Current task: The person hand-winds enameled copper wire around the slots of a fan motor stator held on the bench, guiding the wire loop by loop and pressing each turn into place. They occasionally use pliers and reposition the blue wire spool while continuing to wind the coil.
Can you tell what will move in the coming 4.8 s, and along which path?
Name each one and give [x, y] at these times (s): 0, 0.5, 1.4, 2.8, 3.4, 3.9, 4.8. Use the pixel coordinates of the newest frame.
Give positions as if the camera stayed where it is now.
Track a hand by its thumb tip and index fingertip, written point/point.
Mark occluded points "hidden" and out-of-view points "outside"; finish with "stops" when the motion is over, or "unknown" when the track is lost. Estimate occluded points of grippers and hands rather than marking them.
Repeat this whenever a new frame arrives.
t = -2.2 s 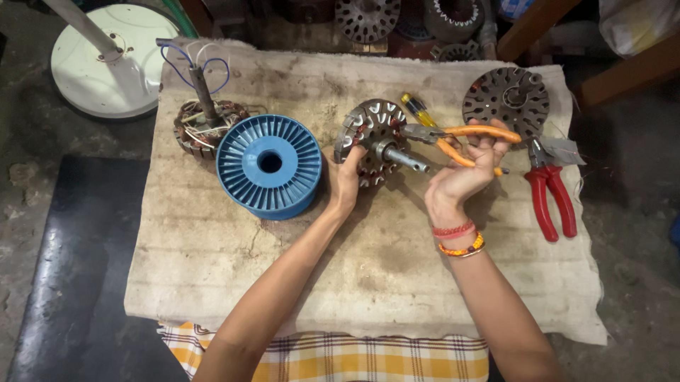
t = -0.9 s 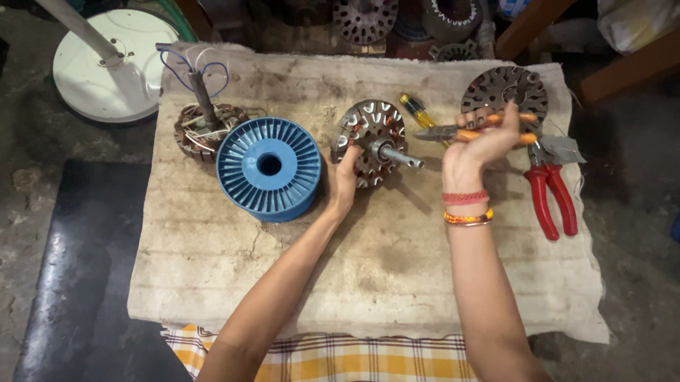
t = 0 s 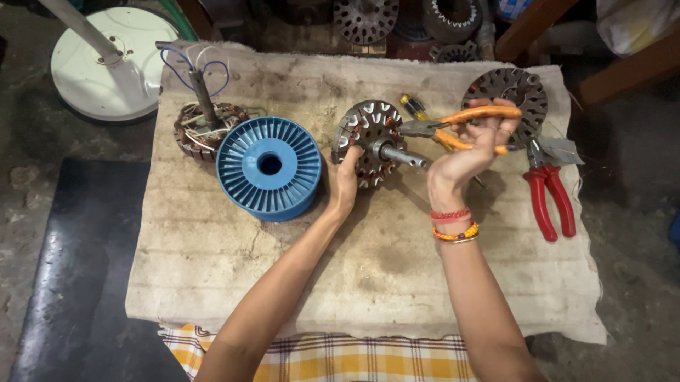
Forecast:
orange-handled pliers: [446, 128] [445, 129] [456, 133] [448, 169] stops
red-handled cutting pliers: [546, 186] [546, 186] [546, 186] [535, 194] [457, 164] [448, 151] [446, 154]
left hand: [355, 148]/[354, 144] [358, 149]/[361, 147] [360, 153]/[363, 151] [348, 138]/[346, 124] [350, 132]/[356, 124] [353, 134]/[355, 128] [365, 135]/[373, 131]
right hand: [482, 126]/[502, 101] [480, 126]/[496, 100] [504, 109]/[488, 115] [517, 204]/[558, 191] [458, 181]/[458, 175] [445, 173]/[459, 140] [449, 154]/[458, 145]

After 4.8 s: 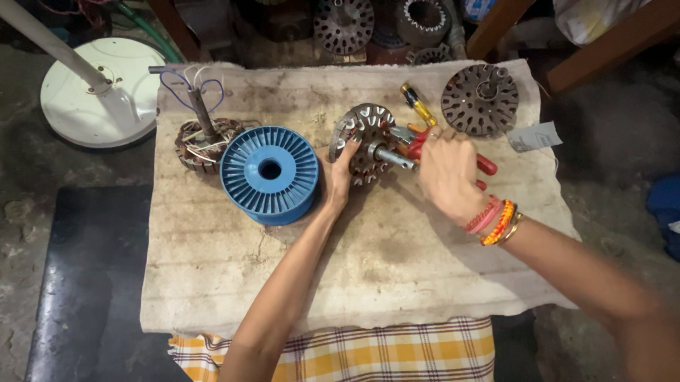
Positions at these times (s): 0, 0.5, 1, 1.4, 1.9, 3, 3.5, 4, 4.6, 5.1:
fan stator with white slot liners and copper coil: [364, 144] [365, 144] [363, 145] [363, 147] [374, 145] [376, 134] [377, 136] stops
red-handled cutting pliers: [431, 149] [435, 151] [454, 138] [490, 157] [503, 179] stops
left hand: [353, 141]/[361, 136] [353, 136]/[365, 134] [348, 140]/[347, 141] [346, 142]/[351, 142] [377, 174]/[368, 141] [374, 147]/[342, 126] [361, 132]/[354, 108] [370, 143]/[362, 111] [365, 140]/[355, 116] [366, 142]/[359, 120]
right hand: [435, 151]/[442, 142] [437, 163]/[445, 156] [440, 156]/[444, 147] [481, 167]/[500, 159] [401, 135]/[386, 132] [407, 132]/[393, 81] [423, 156]/[439, 108] [372, 109]/[366, 76] [380, 82]/[373, 75] [386, 114]/[375, 107]

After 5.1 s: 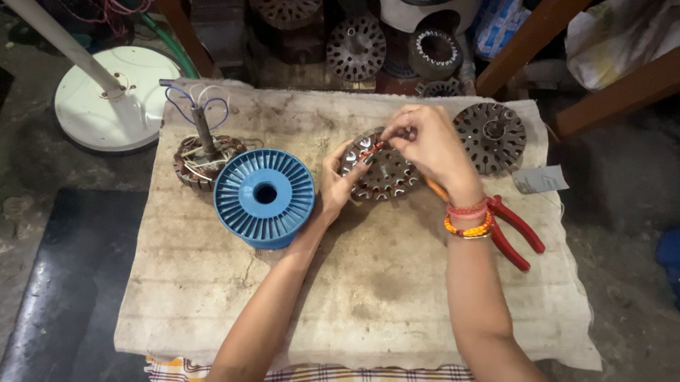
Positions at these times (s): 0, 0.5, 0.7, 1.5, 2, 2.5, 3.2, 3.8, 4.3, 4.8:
right hand: [392, 142]/[381, 133] [410, 117]/[394, 109] [408, 121]/[396, 111] [400, 135]/[397, 121] [403, 139]/[397, 131] [412, 155]/[404, 136] [397, 161]/[402, 152] [404, 133]/[405, 125] [405, 96]/[398, 94] [385, 99]/[381, 101]

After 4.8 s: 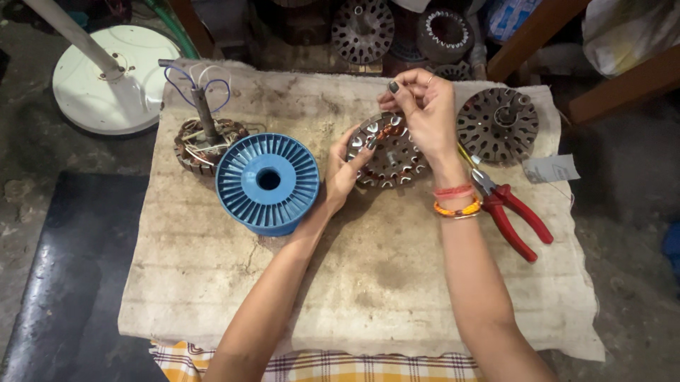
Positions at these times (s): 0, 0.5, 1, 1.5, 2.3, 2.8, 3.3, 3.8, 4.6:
right hand: [391, 83]/[388, 85] [417, 103]/[416, 95] [411, 127]/[410, 120] [410, 97]/[410, 95] [416, 94]/[416, 95] [400, 87]/[405, 87] [383, 113]/[383, 104] [391, 105]/[388, 100] [398, 107]/[393, 97]

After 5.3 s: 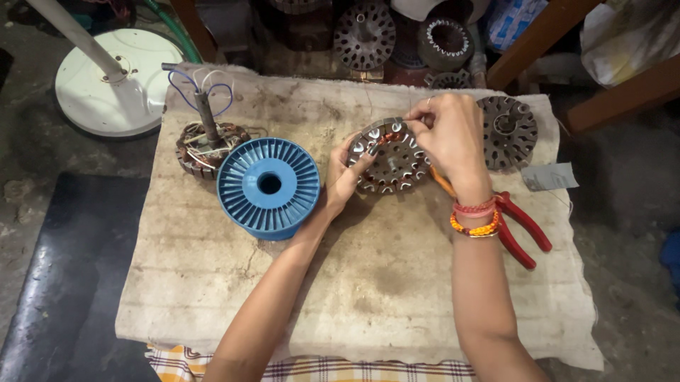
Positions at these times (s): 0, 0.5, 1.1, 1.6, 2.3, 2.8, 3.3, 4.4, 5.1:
right hand: [412, 121]/[409, 112] [410, 116]/[409, 108] [406, 109]/[406, 106] [416, 83]/[414, 86] [430, 76]/[428, 80] [398, 132]/[398, 85] [408, 167]/[395, 122] [417, 108]/[412, 105] [397, 89]/[396, 88]

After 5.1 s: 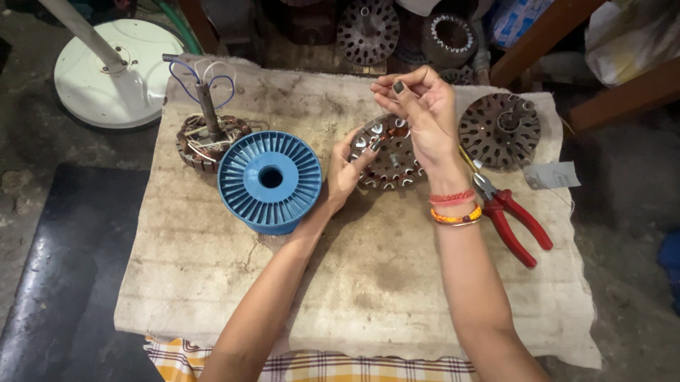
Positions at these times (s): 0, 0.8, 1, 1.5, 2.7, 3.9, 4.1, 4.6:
right hand: [399, 85]/[399, 84] [387, 131]/[382, 107] [385, 129]/[383, 122] [422, 106]/[420, 105] [419, 92]/[422, 88] [407, 105]/[402, 86] [410, 110]/[403, 93] [398, 115]/[385, 96]

